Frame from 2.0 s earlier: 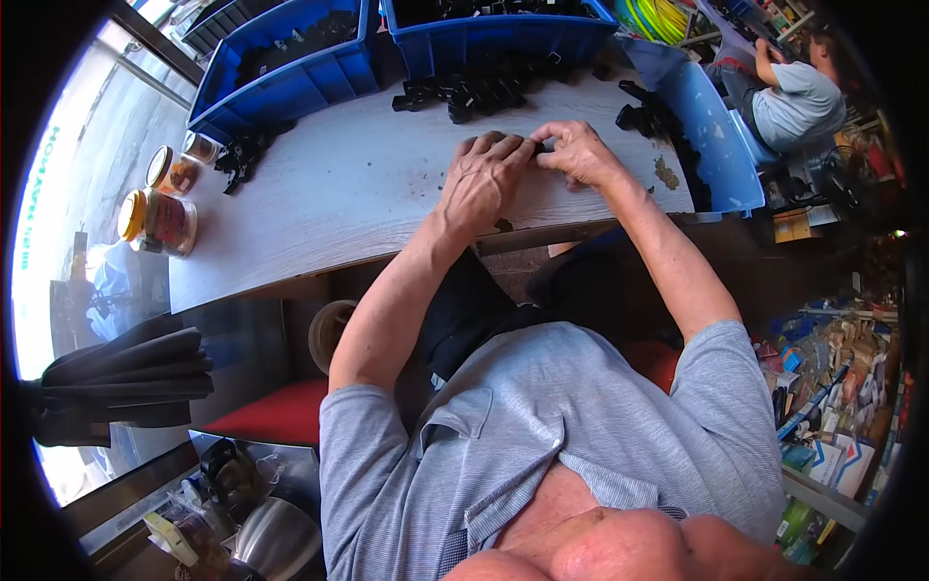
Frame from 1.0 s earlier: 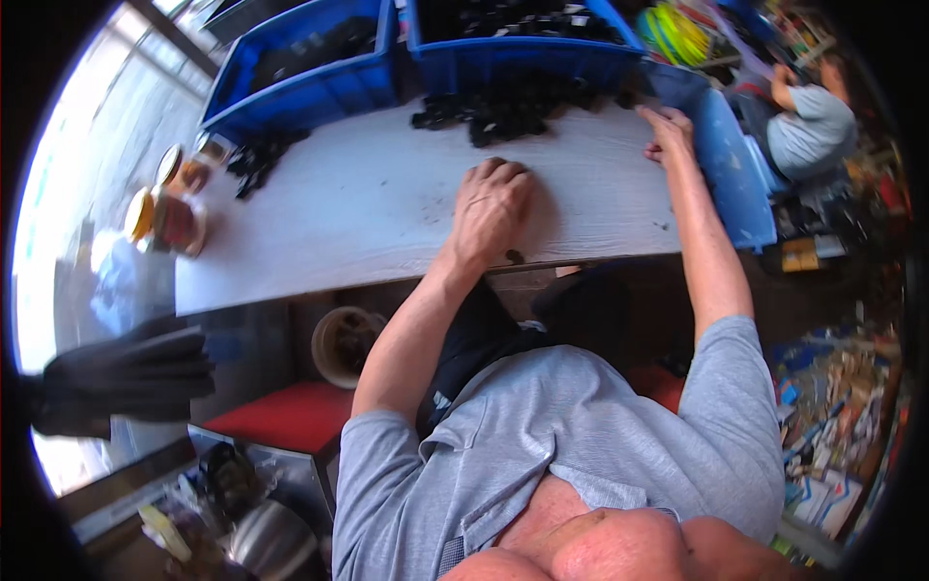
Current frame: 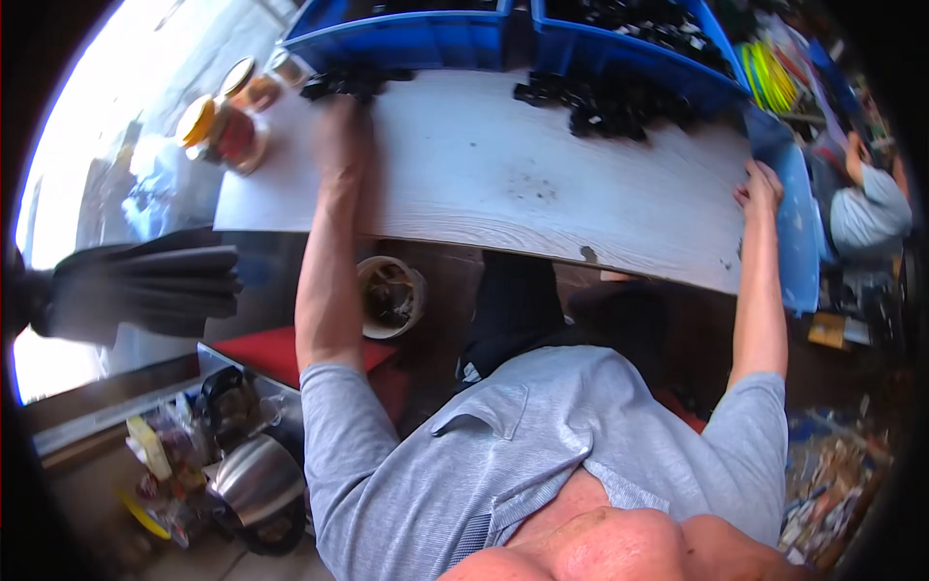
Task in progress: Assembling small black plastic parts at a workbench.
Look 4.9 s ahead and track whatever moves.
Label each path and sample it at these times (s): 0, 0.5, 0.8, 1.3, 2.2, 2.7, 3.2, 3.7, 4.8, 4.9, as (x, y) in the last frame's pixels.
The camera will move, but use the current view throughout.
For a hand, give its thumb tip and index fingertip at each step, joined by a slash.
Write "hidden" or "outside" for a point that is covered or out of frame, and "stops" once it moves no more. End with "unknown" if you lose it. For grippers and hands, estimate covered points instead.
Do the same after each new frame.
small black plastic part: hidden (446, 112) (466, 113) (463, 106) (619, 180) (620, 182) (627, 186) (629, 170) hidden hidden
black plastic shell: hidden hidden (652, 135) (649, 144) (628, 181) (631, 182) (637, 186) (634, 174) hidden hidden
small black plastic part: hidden hidden (413, 105) (406, 108) (411, 108) (411, 108) (411, 108) hidden (468, 116) (470, 115)
left hand: (356, 112)/(349, 93) (430, 122)/(433, 100) (457, 119)/(452, 108) (457, 119)/(457, 108) (604, 183)/(620, 168) (603, 180)/(625, 169) (599, 195)/(627, 180) (468, 105)/(459, 79) (454, 131)/(461, 107) (456, 131)/(464, 107)
right hand: (746, 158)/(750, 157) (661, 146)/(668, 143) (632, 141)/(646, 127) (651, 153)/(657, 150) (627, 191)/(626, 174) (631, 191)/(628, 177) (630, 196)/(626, 175) (631, 188)/(636, 174) (690, 124)/(699, 124) (687, 121)/(697, 122)

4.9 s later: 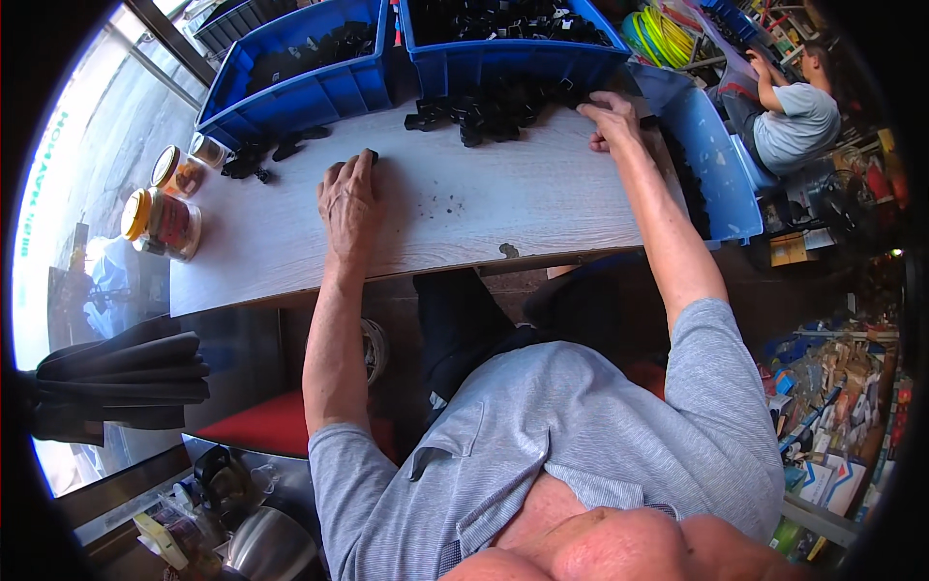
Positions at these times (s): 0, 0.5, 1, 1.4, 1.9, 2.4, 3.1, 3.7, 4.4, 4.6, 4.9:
small black plastic part: (372, 155) (378, 158) (378, 160) (416, 170) (531, 176) (541, 173) (533, 173) (557, 139) hidden hidden hidden
black plastic shell: hidden hidden (587, 105) (565, 142) (547, 170) (553, 168) (542, 173) (560, 142) hidden hidden hidden
small black plastic part: hidden hidden hidden hidden hidden hidden hidden (331, 169) (439, 164) stops
left hand: (367, 175)/(368, 150) (373, 174)/(371, 154) (374, 170)/(372, 155) (414, 181)/(415, 162) (517, 177)/(528, 158) (527, 175)/(542, 157) (462, 171)/(491, 138) (316, 187)/(321, 161) (428, 179)/(432, 158) stops
right hand: (579, 102)/(590, 100) (570, 101)/(581, 108) (576, 109)/(587, 112) (569, 156)/(573, 147) (546, 183)/(538, 164) (552, 179)/(539, 163) (548, 184)/(541, 164) (555, 152)/(559, 145) (570, 89)/(578, 88) (565, 84)/(570, 85) (589, 100)/(590, 105)

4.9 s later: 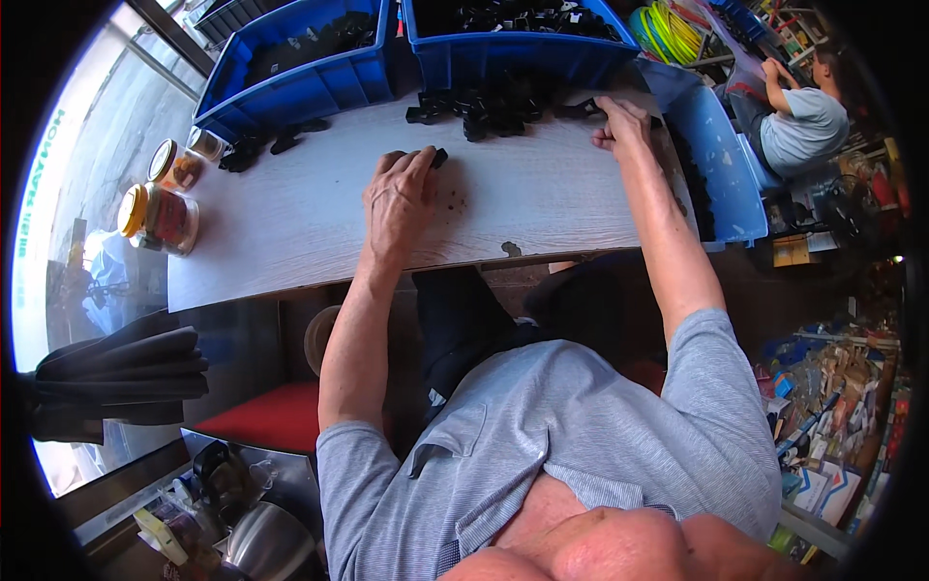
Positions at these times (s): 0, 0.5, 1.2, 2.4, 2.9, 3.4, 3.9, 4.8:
small black plastic part: (438, 157) (436, 159) (545, 174) (551, 166) (553, 159) hidden hidden hidden
black plastic shell: (586, 107) (589, 127) (557, 172) (558, 168) (558, 162) hidden hidden hidden
black plastic shell: (566, 112) (561, 130) (564, 130) (564, 130) (564, 130) (564, 130) (564, 130) (546, 167)
small black plastic part: hidden hidden hidden hidden (298, 144) (322, 154) (346, 160) (534, 168)
left hand: (428, 171)/(433, 151) (425, 172)/(428, 153) (524, 178)/(534, 155) (300, 135)/(288, 128) (319, 156)/(315, 141) (324, 159)/(316, 148) (345, 167)/(340, 158) (519, 169)/(532, 154)
right hand: (596, 95)/(597, 100) (588, 133)/(592, 118) (555, 183)/(551, 170) (554, 179)/(558, 163) (554, 171)/(559, 155) (643, 134)/(646, 136) (594, 134)/(604, 127) (547, 179)/(540, 165)

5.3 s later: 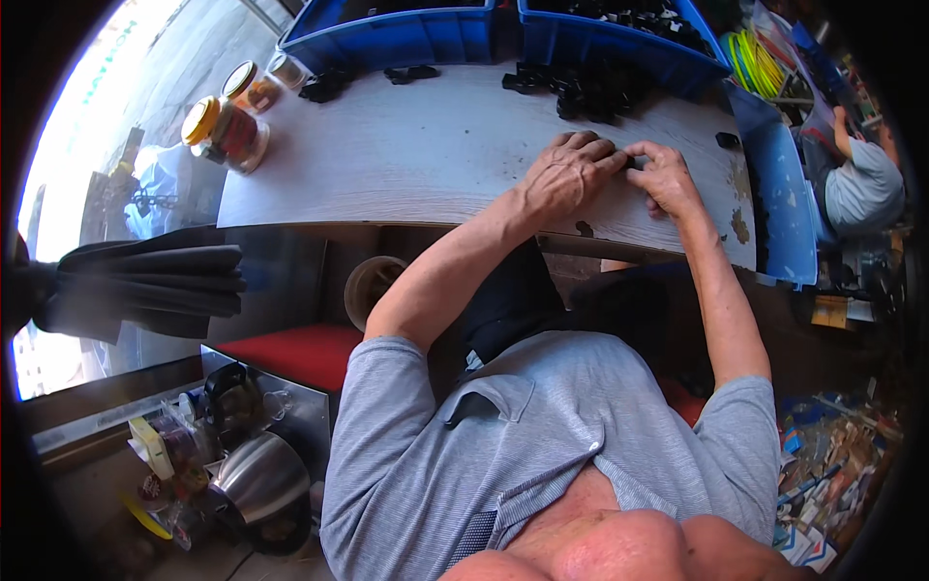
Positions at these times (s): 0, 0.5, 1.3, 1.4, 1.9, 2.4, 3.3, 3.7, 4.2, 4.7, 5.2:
black plastic shell: (634, 161) (634, 147) (728, 150) (728, 150) (728, 150) (728, 150) (728, 150) (728, 150) (728, 150) hidden hidden
small black plastic part: (627, 161) (629, 143) (725, 147) (725, 147) (725, 147) (725, 147) (725, 147) (725, 147) (725, 147) hidden hidden
small black plastic part: (422, 71) (435, 71) (479, 95) (485, 93) (473, 90) (484, 93) (616, 154) (626, 157) (621, 147) (706, 139) (718, 144)
black plastic shell: hidden hidden hidden hidden (626, 112) (630, 126) (629, 157) (633, 158) (627, 151) (710, 144) (721, 149)
small black plastic part: (396, 76) (396, 76) (396, 76) (396, 76) (396, 76) (396, 76) (396, 76) (396, 76) (401, 79) (405, 83) (451, 94)
left hand: (605, 173)/(622, 153) (436, 86)/(441, 69) (474, 103)/(472, 92) (482, 105)/(480, 91) (468, 98)/(466, 91) (475, 102)/(475, 90) (598, 152)/(616, 142) (597, 166)/(622, 146) (418, 90)/(428, 61) (396, 90)/(405, 73) (446, 105)/(443, 85)
right hand: (628, 173)/(626, 158) (628, 157)/(637, 149) (649, 124)/(659, 111) (635, 120)/(643, 104) (621, 115)/(623, 106) (632, 133)/(640, 125) (619, 166)/(617, 149) (619, 167)/(616, 151) (619, 159)/(628, 149) (706, 140)/(710, 142) (617, 128)/(629, 110)

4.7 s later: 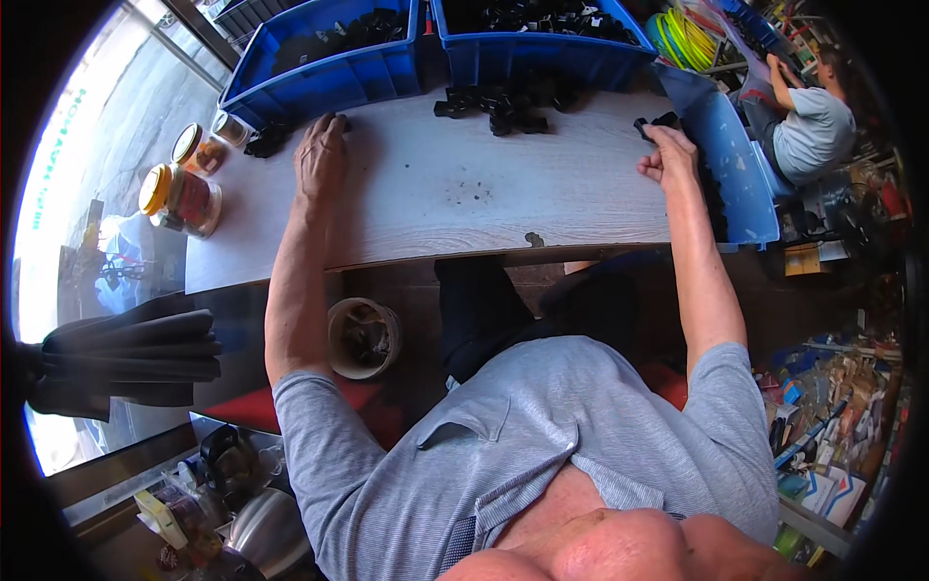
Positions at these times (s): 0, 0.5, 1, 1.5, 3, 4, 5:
small black plastic part: (344, 125) (389, 128) (401, 137) (442, 150) (541, 166) (528, 163) (533, 156)
black plastic shell: hidden (534, 125) (553, 125) (572, 139) (552, 162) (538, 164) (540, 158)
bunch of small black plastic parts: (266, 142) (266, 142) (266, 142) (266, 142) (266, 142) hidden (313, 138)
left hand: (336, 133)/(343, 115) (386, 141)/(380, 122) (396, 147)/(393, 139) (442, 159)/(438, 146) (527, 179)/(541, 158) (305, 119)/(276, 107) (351, 148)/(338, 130)
right hand: (644, 127)/(649, 127) (554, 133)/(564, 113) (555, 139)/(566, 136) (575, 138)/(585, 145) (547, 179)/(538, 163) (539, 174)/(542, 159) (539, 165)/(547, 153)

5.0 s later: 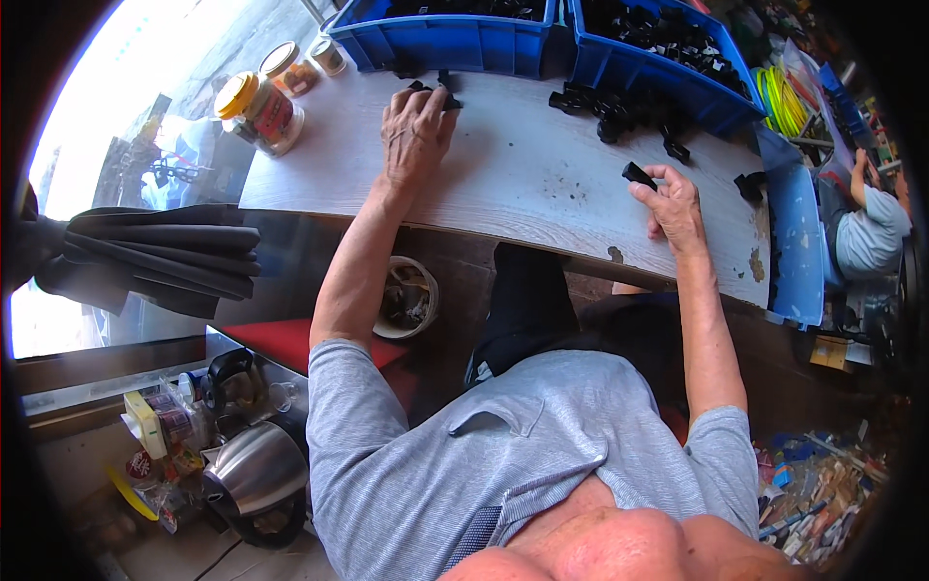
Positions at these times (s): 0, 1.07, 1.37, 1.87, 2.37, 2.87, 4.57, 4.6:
small black plastic part: (636, 174) (744, 187) (745, 187) (745, 187) (745, 187) (745, 187) hidden hidden
black plastic shell: (642, 179) (746, 192) (748, 191) (748, 191) (748, 191) (748, 191) hidden hidden
small black plastic part: (450, 103) (537, 153) (572, 161) (568, 155) (640, 169) (631, 172) (745, 186) (745, 186)
black plastic shell: (676, 148) (676, 148) (676, 148) (642, 166) (651, 170) (643, 173) (747, 190) (747, 190)
small black plastic part: hidden (422, 117) (422, 117) (422, 117) (422, 117) (422, 117) (470, 137) (474, 138)
left hand: (453, 111)/(444, 89) (523, 161)/(533, 141) (558, 171)/(568, 153) (565, 165)/(567, 142) (632, 172)/(642, 161) (624, 174)/(636, 161) (452, 119)/(456, 113) (453, 120)/(461, 111)
right hand: (633, 184)/(641, 175) (734, 177)/(741, 179) (678, 153)/(689, 146) (646, 170)/(653, 179) (642, 183)/(641, 162) (637, 182)/(632, 165) (686, 152)/(696, 134) (681, 150)/(691, 130)

